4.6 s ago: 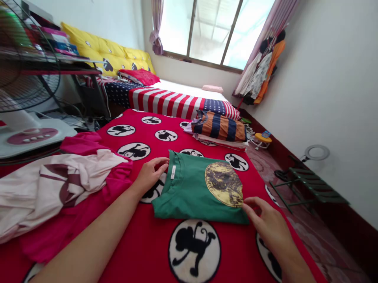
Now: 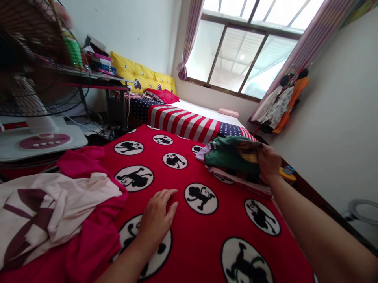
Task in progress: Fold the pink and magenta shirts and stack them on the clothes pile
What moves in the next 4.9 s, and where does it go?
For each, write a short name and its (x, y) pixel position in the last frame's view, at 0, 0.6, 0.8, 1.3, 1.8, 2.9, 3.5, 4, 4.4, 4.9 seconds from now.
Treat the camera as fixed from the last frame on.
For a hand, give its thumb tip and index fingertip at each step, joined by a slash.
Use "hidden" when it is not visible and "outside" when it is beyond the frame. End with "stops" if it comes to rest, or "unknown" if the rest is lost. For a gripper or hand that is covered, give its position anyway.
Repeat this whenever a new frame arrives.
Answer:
green printed T-shirt: (233, 154) (232, 158) (237, 160) (240, 160) (243, 162) (249, 166) stops
pale pink shirt: (50, 208) (50, 208) (50, 208) (50, 208) (50, 208) (50, 208) outside (44, 189) (225, 235) (210, 219)
left hand: (175, 202)/(178, 193) (175, 204)/(179, 194) (175, 204)/(179, 195) (176, 206)/(181, 198) (176, 205)/(182, 202) (176, 210)/(181, 206) (103, 207)/(107, 187) (29, 157)/(28, 149) (233, 257)/(239, 242) (183, 229)/(186, 217)
right hand: (254, 155)/(252, 155) (237, 147)/(238, 146) (222, 140)/(234, 135) (224, 143)/(230, 136) (219, 140)/(220, 141) (190, 273)/(182, 269) outside outside (277, 254)/(258, 232) (236, 245)/(257, 226)

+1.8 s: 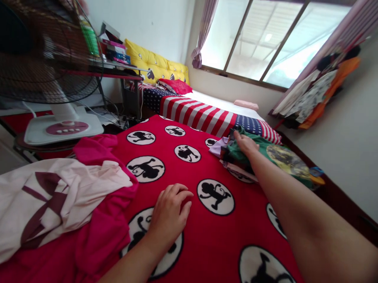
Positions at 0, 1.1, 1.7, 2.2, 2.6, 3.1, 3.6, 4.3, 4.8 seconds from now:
green printed T-shirt: (267, 159) (277, 163) stops
pale pink shirt: (59, 197) (59, 197) (32, 191) (69, 166) (239, 231) (222, 213) (206, 218) (196, 210) (206, 221)
left hand: (189, 201)/(195, 198) (189, 206)/(194, 203) (113, 197)/(118, 175) (21, 137)/(29, 129) outside/(280, 271) (197, 229)/(200, 216) (153, 175)/(153, 160) (174, 206)/(186, 192) (167, 191)/(170, 188)
right hand: (239, 132)/(240, 133) outside/(196, 276) outside outside (321, 282)/(288, 245) (260, 258)/(286, 237) (312, 280)/(324, 256) outside/(241, 232) outside/(283, 277)

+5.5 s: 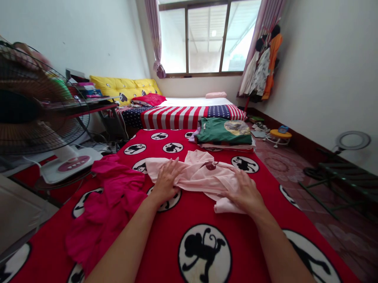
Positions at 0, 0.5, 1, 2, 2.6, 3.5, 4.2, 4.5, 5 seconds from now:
pale pink shirt: (200, 178) (205, 188) (201, 200) (210, 176) (213, 178) (190, 213) (190, 202) (194, 216) (188, 214)
left hand: (178, 186)/(187, 170) (175, 171)/(174, 177) unknown
right hand: (223, 189)/(232, 169) (233, 190)/(226, 183) (251, 168)/(253, 160) (264, 172)/(270, 173) (252, 175)/(258, 166) (235, 176)/(239, 172) (236, 197)/(227, 195) (239, 175)/(238, 172) (229, 181)/(222, 177)

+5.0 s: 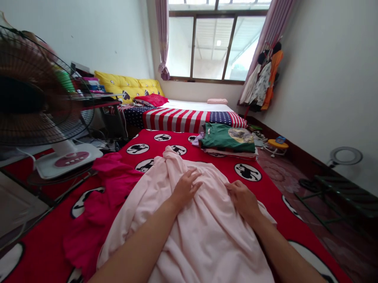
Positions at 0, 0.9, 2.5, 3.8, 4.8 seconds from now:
pale pink shirt: (192, 220) (191, 212) (198, 216) (186, 212) (191, 211)
left hand: (201, 182)/(202, 175) (165, 163)/(162, 157) unknown
right hand: (233, 188)/(226, 183) (203, 188)/(199, 186) (227, 175)/(226, 169) (224, 165)/(227, 151) (283, 242)/(270, 238)

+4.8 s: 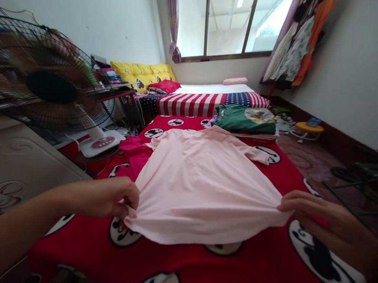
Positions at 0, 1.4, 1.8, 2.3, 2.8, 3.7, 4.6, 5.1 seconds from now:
pale pink shirt: (202, 185) hidden (204, 193) (200, 186) (201, 183) (202, 187) (207, 196) (204, 197)

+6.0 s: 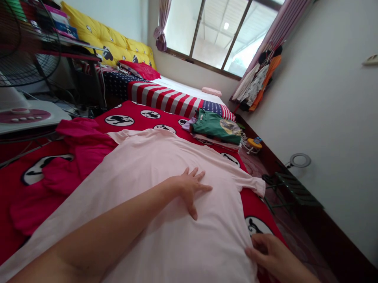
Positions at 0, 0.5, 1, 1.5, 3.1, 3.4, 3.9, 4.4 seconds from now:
pale pink shirt: (165, 200) (165, 192) (162, 186) (166, 196) (166, 196) (166, 196) (166, 196) hidden
magenta shirt: (68, 167) (68, 167) (68, 167) (68, 167) (65, 160) (14, 150) (51, 187) (51, 187)
left hand: (194, 221)/(213, 188) (205, 181)/(202, 166) unknown
right hand: (242, 250)/(255, 259) (233, 180)/(235, 185) (213, 148)/(214, 150) (204, 150)/(210, 143) (191, 160)/(194, 153) (191, 160)/(194, 154) unknown

